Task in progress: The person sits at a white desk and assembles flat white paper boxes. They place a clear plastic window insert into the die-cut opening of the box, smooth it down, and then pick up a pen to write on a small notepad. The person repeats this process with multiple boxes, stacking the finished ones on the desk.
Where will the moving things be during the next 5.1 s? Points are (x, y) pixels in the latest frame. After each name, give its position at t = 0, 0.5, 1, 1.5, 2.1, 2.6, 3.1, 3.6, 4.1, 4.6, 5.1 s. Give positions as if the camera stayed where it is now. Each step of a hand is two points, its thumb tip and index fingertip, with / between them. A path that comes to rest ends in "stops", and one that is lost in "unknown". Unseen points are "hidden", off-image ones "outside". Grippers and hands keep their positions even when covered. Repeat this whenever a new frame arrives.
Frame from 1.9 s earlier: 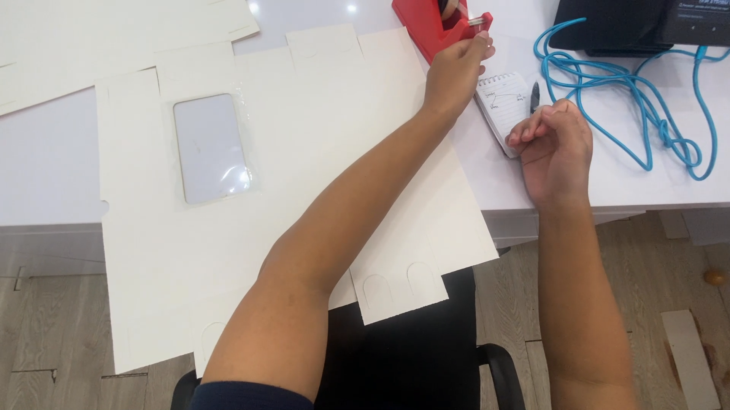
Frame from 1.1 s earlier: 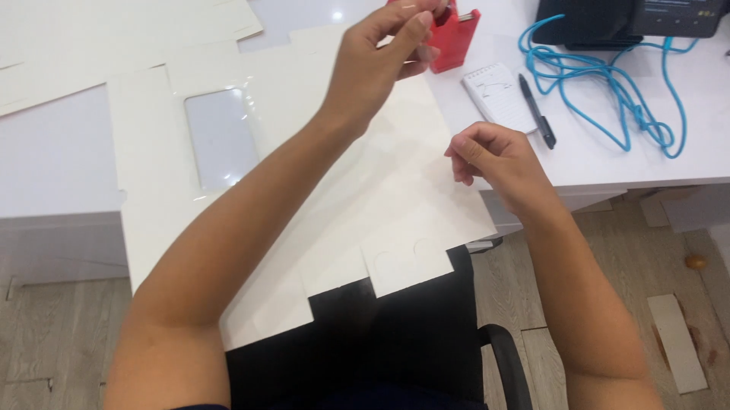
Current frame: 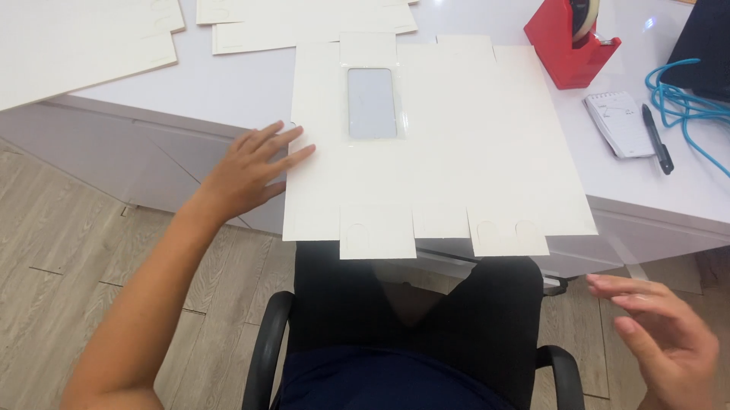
white box blank with window: (433, 146) (449, 89) (402, 86) (365, 85) (371, 73) stops
strip of clear tape: (622, 256) (579, 284) (545, 306) (511, 327) (461, 359) (454, 357) (426, 303) (429, 301) (433, 244) (372, 130) (374, 112)
left hand: (276, 178)/(309, 151) (249, 31)/(297, 28) outside (419, 210)/(419, 182) (460, 371)/(468, 362) (426, 343)/(409, 336) (391, 306)/(393, 305) (393, 299)/(394, 295) (381, 244)/(386, 237) (332, 124)/(326, 128) (328, 106)/(322, 113)
right hand: (622, 322)/(616, 306) (599, 361)/(584, 370) (600, 324)/(586, 333) (541, 340)/(538, 353) (493, 404)/(486, 408) (500, 391)/(496, 398) (462, 307)/(464, 317) (464, 306)/(470, 315) (484, 246)/(486, 254) (422, 137)/(423, 149) (421, 109)/(438, 125)

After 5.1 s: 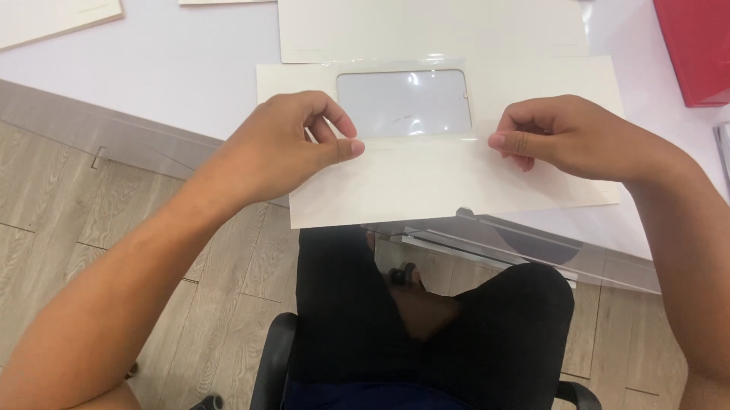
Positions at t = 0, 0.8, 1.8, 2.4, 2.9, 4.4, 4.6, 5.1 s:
strip of clear tape: (425, 145) (403, 131) (407, 138) (420, 79) (416, 103) (404, 132) stops
left hand: (361, 141)/(350, 145) (329, 127)/(327, 134) (327, 140)/(326, 144) (350, 92)/(329, 76) (349, 124)/(333, 110) (337, 143)/(327, 129) stops
right hand: (493, 140)/(513, 166) (486, 134)/(509, 165) (482, 153)/(511, 177) (534, 91)/(510, 100) (505, 117)/(473, 115) (473, 136)/(511, 153) stops

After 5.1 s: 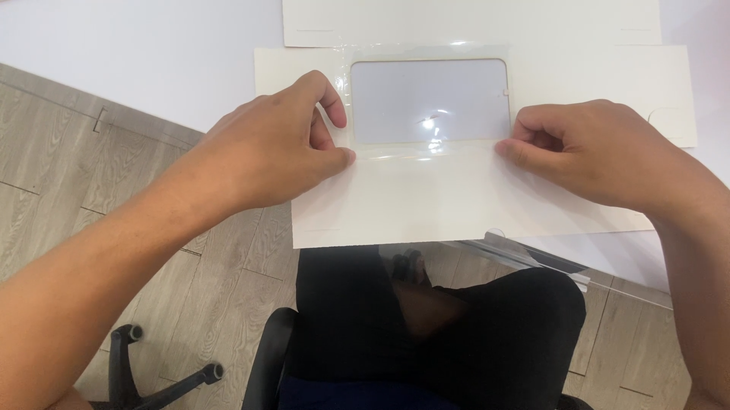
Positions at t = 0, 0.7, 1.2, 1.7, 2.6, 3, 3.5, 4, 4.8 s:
white box blank with window: (472, 40) (472, 40) (472, 40) (472, 40) (539, 68) (529, 117) (475, 91) (530, 105) (547, 136)
strip of clear tape: (424, 153) (428, 155) (436, 168) (448, 198) (512, 244) stops
left hand: (344, 156)/(335, 135) (340, 157)/(335, 136) (353, 158)/(331, 133) (337, 153)/(321, 138) (360, 187)/(340, 142) (361, 257)/(379, 219) (358, 276)/(378, 211) (422, 354)/(444, 271) (320, 361)/(347, 342)
right hand: (506, 145)/(554, 165) (504, 143)/(562, 160) (506, 142)/(575, 155) (375, 223)/(371, 157) (545, 223)/(527, 189) (604, 245)/(573, 231) (605, 247)/(571, 231) (589, 247)/(571, 236) (532, 285)/(532, 260)

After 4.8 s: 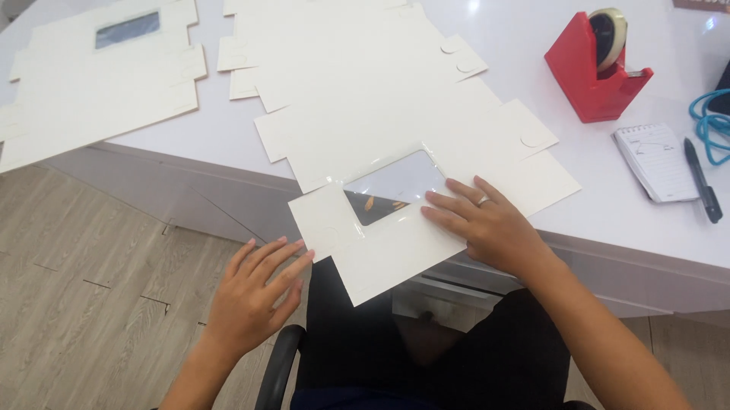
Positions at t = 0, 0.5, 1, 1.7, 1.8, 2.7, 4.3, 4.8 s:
white box blank with window: (388, 125) (423, 4) (524, 202) outside outside (317, 34) (355, 15) (342, 21)
left hand: (299, 280)/(311, 254) (204, 293)/(228, 287) (323, 287)/(404, 332) outside/(529, 350) outside/(448, 255) (239, 59)/(208, 26) unknown
right hand: (451, 243)/(425, 207) (577, 25)/(596, 46) unknown

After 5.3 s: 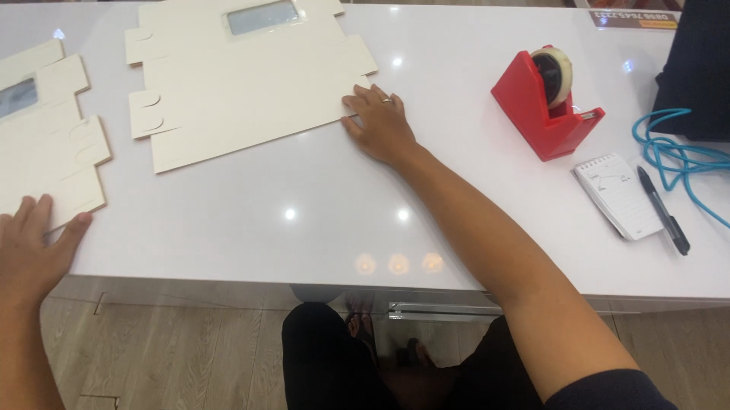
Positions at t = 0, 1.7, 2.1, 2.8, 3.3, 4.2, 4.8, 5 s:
white box blank with window: (34, 148) outside (351, 256) (391, 244) (403, 258) (403, 248) stops
left hand: (85, 213)/(47, 199) (5, 139)/(3, 125) (427, 349)/(450, 332) (382, 185)/(366, 155) (393, 191)/(376, 165) stops
right hand: (347, 118)/(345, 103) (356, 105)/(348, 80) (579, 223)/(564, 219) (580, 245)/(568, 224) (587, 233)/(573, 215) (592, 234)/(577, 216) (598, 234)/(584, 217) (598, 235)/(584, 218)

